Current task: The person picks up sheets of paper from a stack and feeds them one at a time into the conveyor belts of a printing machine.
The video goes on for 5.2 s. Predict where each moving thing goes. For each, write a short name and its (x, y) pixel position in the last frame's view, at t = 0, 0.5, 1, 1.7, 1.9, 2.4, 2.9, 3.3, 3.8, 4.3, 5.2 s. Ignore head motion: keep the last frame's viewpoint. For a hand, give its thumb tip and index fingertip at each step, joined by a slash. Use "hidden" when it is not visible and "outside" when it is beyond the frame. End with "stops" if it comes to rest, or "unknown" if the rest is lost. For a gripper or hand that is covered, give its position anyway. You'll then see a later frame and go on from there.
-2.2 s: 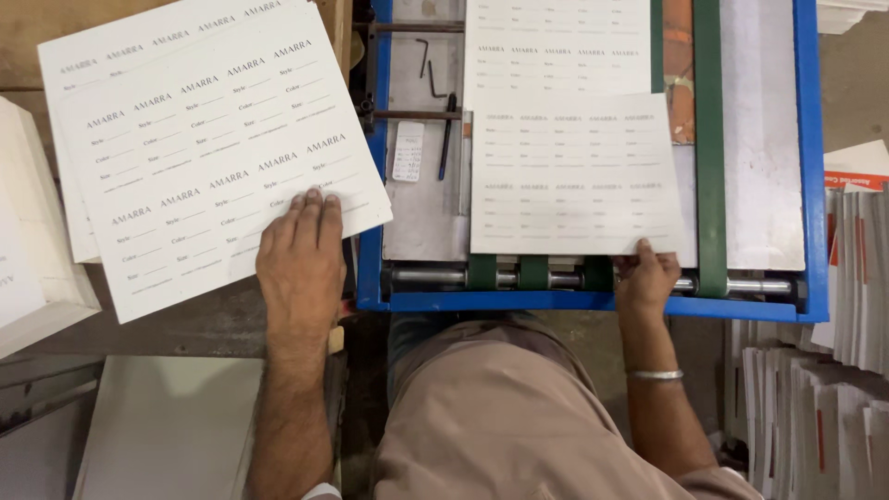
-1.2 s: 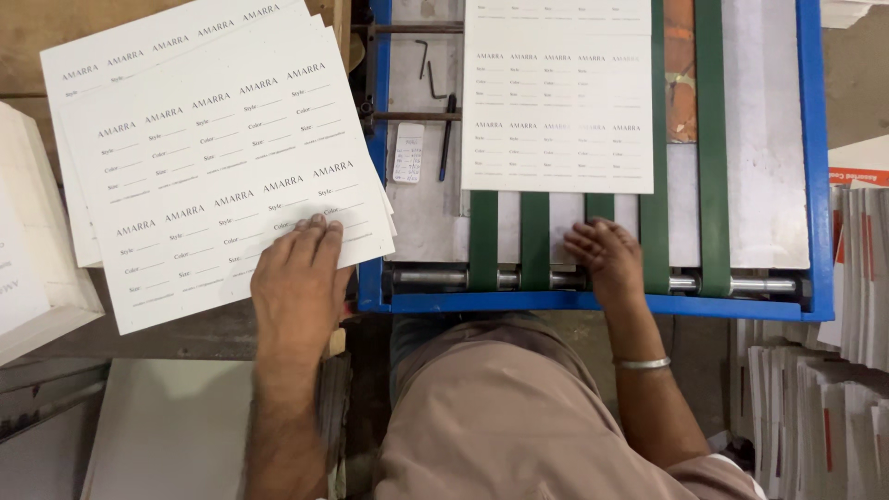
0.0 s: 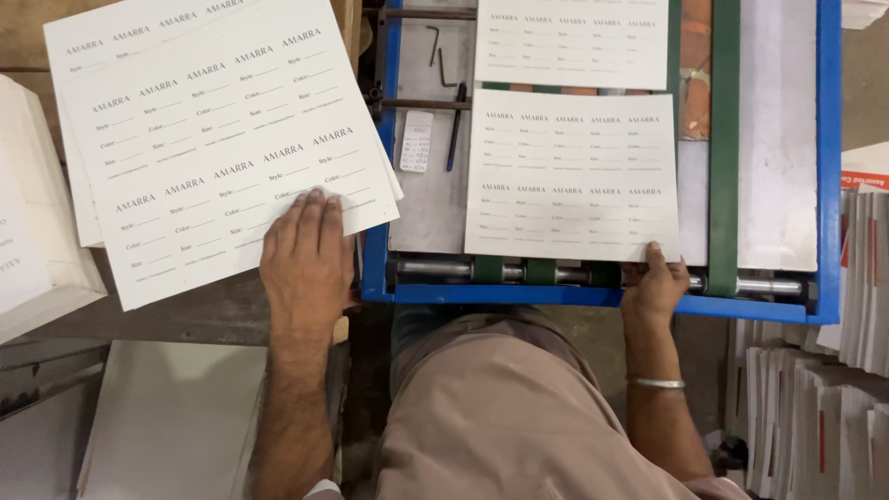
white printed label sheet: (572, 175) (576, 128) (579, 25) (579, 25) (579, 25) (579, 25) hidden hidden hidden hidden hidden
white printed label sheet: (233, 156) (237, 164) (301, 165) (586, 174) (571, 177) (576, 137) (586, 89) (586, 89) (586, 89) (586, 89) hidden
white printed label sheet: hidden hidden (138, 168) (138, 168) (238, 159) (243, 163) (295, 173) (478, 163) (571, 185) (572, 136) (621, 71)
white printed label sheet: hidden hidden hidden hidden hidden hidden (131, 178) (131, 178) (239, 157) (243, 163) (496, 154)
left hand: (344, 224)/(333, 198) (336, 231)/(324, 206) (381, 247)/(377, 202) (332, 215)/(327, 187) (335, 218)/(334, 206) (332, 231)/(330, 200) (383, 248)/(378, 201) (401, 240)/(369, 193) (335, 221)/(338, 201) (339, 229)/(338, 206) (393, 239)/(367, 197)
right hand: (654, 242)/(655, 236) (639, 192)/(630, 190) (526, 242)/(512, 224) (650, 236)/(653, 232) (636, 244)/(638, 232) (630, 205)/(620, 203) (511, 251)/(494, 228) (594, 213)/(590, 203) (634, 254)/(631, 246) (621, 208)/(613, 204) (607, 210)/(606, 204)

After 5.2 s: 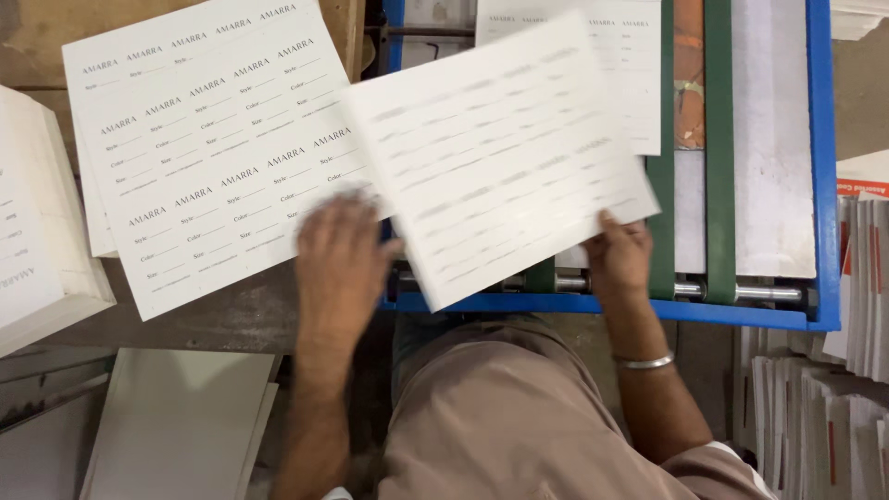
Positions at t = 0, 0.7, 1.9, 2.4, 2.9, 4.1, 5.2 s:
white printed label sheet: (497, 158) (574, 175) (633, 13) (633, 13) (633, 13) hidden hidden
white printed label sheet: (233, 164) (251, 168) (402, 154) (582, 170) (570, 150) (573, 9) (573, 9)
white printed label sheet: hidden hidden (229, 165) (229, 165) (252, 172) (561, 142) (592, 106)
left hand: (398, 243)/(371, 202) (339, 227)/(340, 211) (480, 262)/(468, 215) (321, 218)/(321, 194) (337, 227)/(336, 211) (362, 230)/(340, 189) (319, 251)/(315, 209)
right hand: (607, 212)/(606, 207) (629, 241)/(623, 236) (513, 223)/(500, 208) (649, 232)/(652, 224) (628, 207)/(622, 206) (630, 203)/(634, 203) (619, 214)/(613, 209)

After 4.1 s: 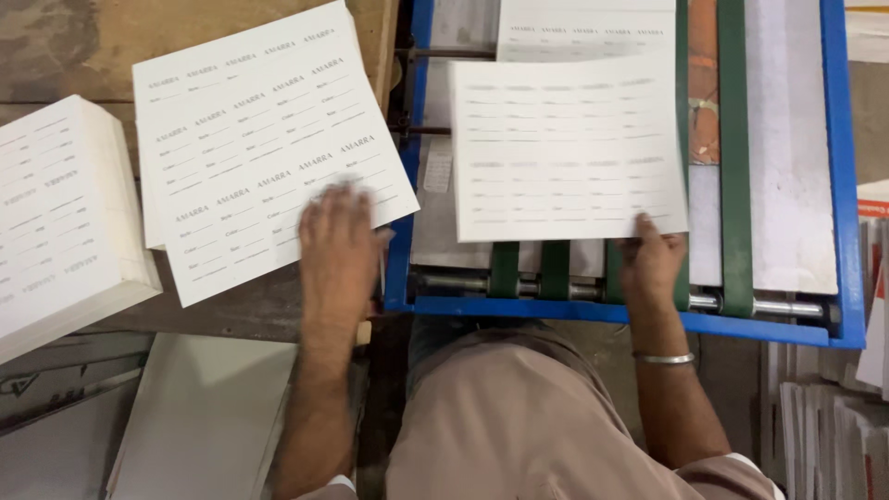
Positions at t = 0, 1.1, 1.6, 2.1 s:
white printed label sheet: (568, 149) (591, 113) stops
white printed label sheet: (275, 169) (277, 179) (422, 169) (600, 184)
left hand: (383, 233)/(363, 195) (342, 252)/(340, 213) (499, 271)/(484, 217) (348, 226)/(348, 201)
right hand: (644, 212)/(648, 213) (633, 223)/(628, 219) (527, 235)/(516, 216) (669, 246)/(673, 237)

